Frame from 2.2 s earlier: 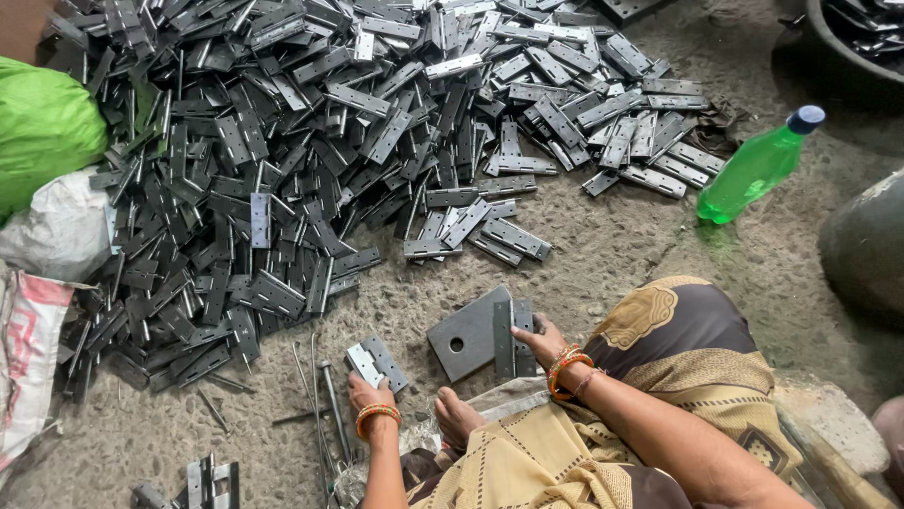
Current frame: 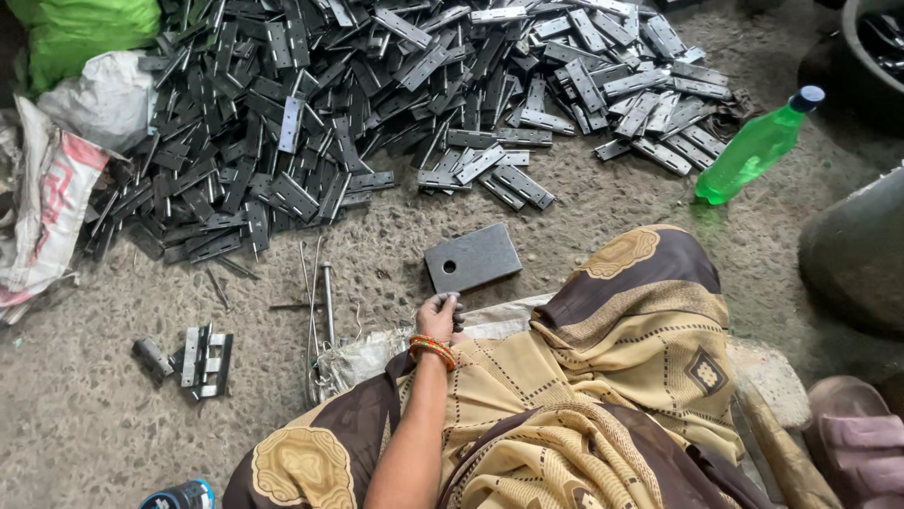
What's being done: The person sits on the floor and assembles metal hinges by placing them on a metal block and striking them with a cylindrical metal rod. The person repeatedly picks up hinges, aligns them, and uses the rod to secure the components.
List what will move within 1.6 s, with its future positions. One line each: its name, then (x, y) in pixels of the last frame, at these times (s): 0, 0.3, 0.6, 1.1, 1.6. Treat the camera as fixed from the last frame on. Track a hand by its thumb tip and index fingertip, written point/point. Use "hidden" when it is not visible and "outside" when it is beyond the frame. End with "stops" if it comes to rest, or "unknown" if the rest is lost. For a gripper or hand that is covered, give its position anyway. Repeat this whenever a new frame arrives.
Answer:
left hand: (453, 296)/(456, 296) (451, 301)/(453, 300) (435, 299)/(438, 300) (338, 253)/(327, 254) (325, 238)/(302, 236)

